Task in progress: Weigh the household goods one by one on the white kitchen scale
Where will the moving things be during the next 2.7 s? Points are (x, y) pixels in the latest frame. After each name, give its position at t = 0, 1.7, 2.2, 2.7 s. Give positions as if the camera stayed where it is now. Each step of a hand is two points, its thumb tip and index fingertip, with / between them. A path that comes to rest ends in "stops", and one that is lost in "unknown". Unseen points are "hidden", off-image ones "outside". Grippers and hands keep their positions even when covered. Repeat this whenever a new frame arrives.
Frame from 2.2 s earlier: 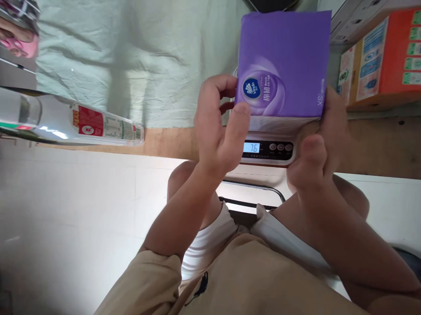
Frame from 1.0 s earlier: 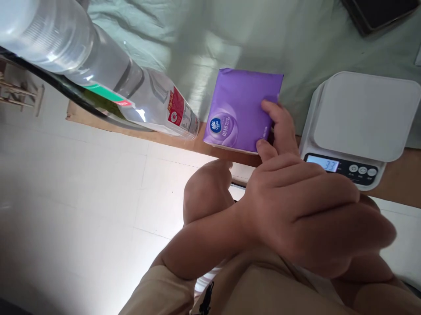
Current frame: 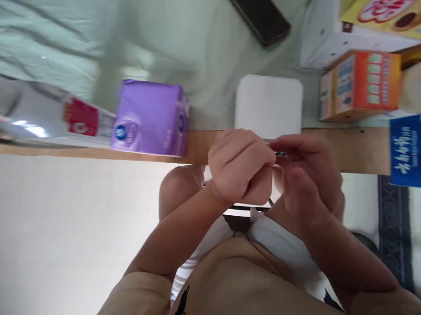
orange soap pack: (360, 84) outside (373, 78) (313, 69)
right hand: (286, 167)/(279, 141) outside unknown

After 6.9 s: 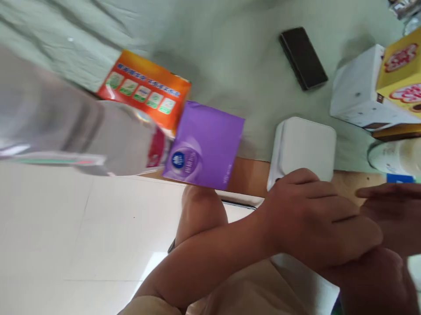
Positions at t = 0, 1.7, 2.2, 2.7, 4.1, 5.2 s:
pink toothpaste box: hidden outside (401, 161) (380, 159) (326, 123) (239, 106)
left hand: (381, 227)/(340, 237) outside (392, 268)/(376, 199) (330, 182)/(320, 149) (348, 183)/(302, 202) (349, 192)/(304, 207)

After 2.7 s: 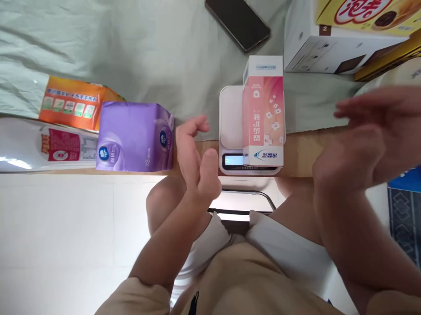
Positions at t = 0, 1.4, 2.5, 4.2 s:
pink toothpaste box: (264, 112) (230, 87) (165, 96) (165, 96)
left hand: (216, 150)/(211, 118) (177, 147)/(196, 175) (177, 156)/(198, 180) (372, 242)/(342, 128)

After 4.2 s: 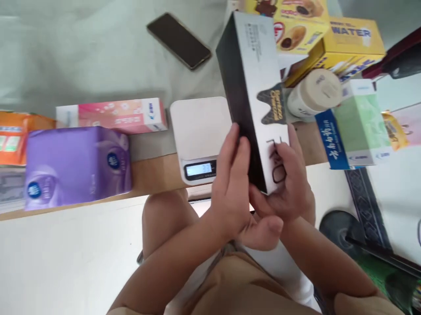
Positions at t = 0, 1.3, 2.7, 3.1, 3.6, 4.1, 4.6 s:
black and silver R&O toothpaste box: (253, 101) (193, 133) (22, 81) (50, 116) (88, 114) (92, 112) (92, 112)
left hand: (285, 232)/(250, 137) (167, 163)/(168, 123) (130, 184)/(160, 191) (131, 194)/(182, 191) (124, 193)/(171, 199) (162, 182)/(174, 201) (332, 191)/(306, 196)
right hand: (242, 186)/(277, 144) (260, 162)/(253, 136) (116, 103)/(80, 66) (103, 132)/(74, 111) (134, 97)/(118, 96) (287, 145)/(283, 134) (354, 169)/(402, 150)

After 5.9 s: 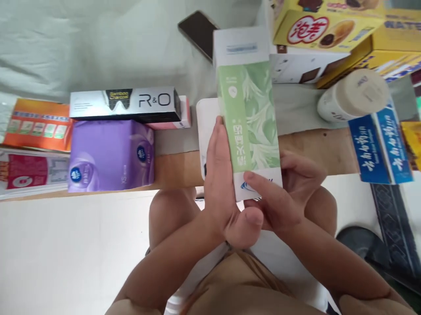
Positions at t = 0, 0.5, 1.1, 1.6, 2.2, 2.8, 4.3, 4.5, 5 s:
green toothpaste box: (328, 145) (227, 122) (235, 125) (235, 125) (235, 125) (241, 74) (126, 87) stops

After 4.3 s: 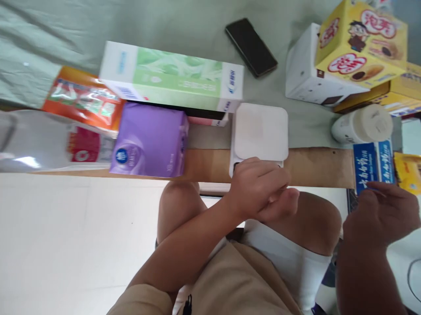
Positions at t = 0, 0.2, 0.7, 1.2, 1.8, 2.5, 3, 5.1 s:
blue toothpaste box: (374, 164) (374, 164) (374, 164) (381, 161) outside (286, 122) (295, 128) hidden
left hand: (301, 191)/(277, 195) (349, 215)/(316, 211) (347, 207)/(319, 207) (342, 211)/(318, 212) (351, 232)/(331, 220) (303, 164)/(276, 132) (248, 150)/(248, 136) (251, 159)/(252, 178)
right hand: (358, 191)/(367, 183) (369, 206)/(404, 197) (364, 195)/(390, 196) (353, 193)/(378, 184) (387, 243)/outside (268, 172)/(285, 153) (319, 183)/(320, 158) unknown

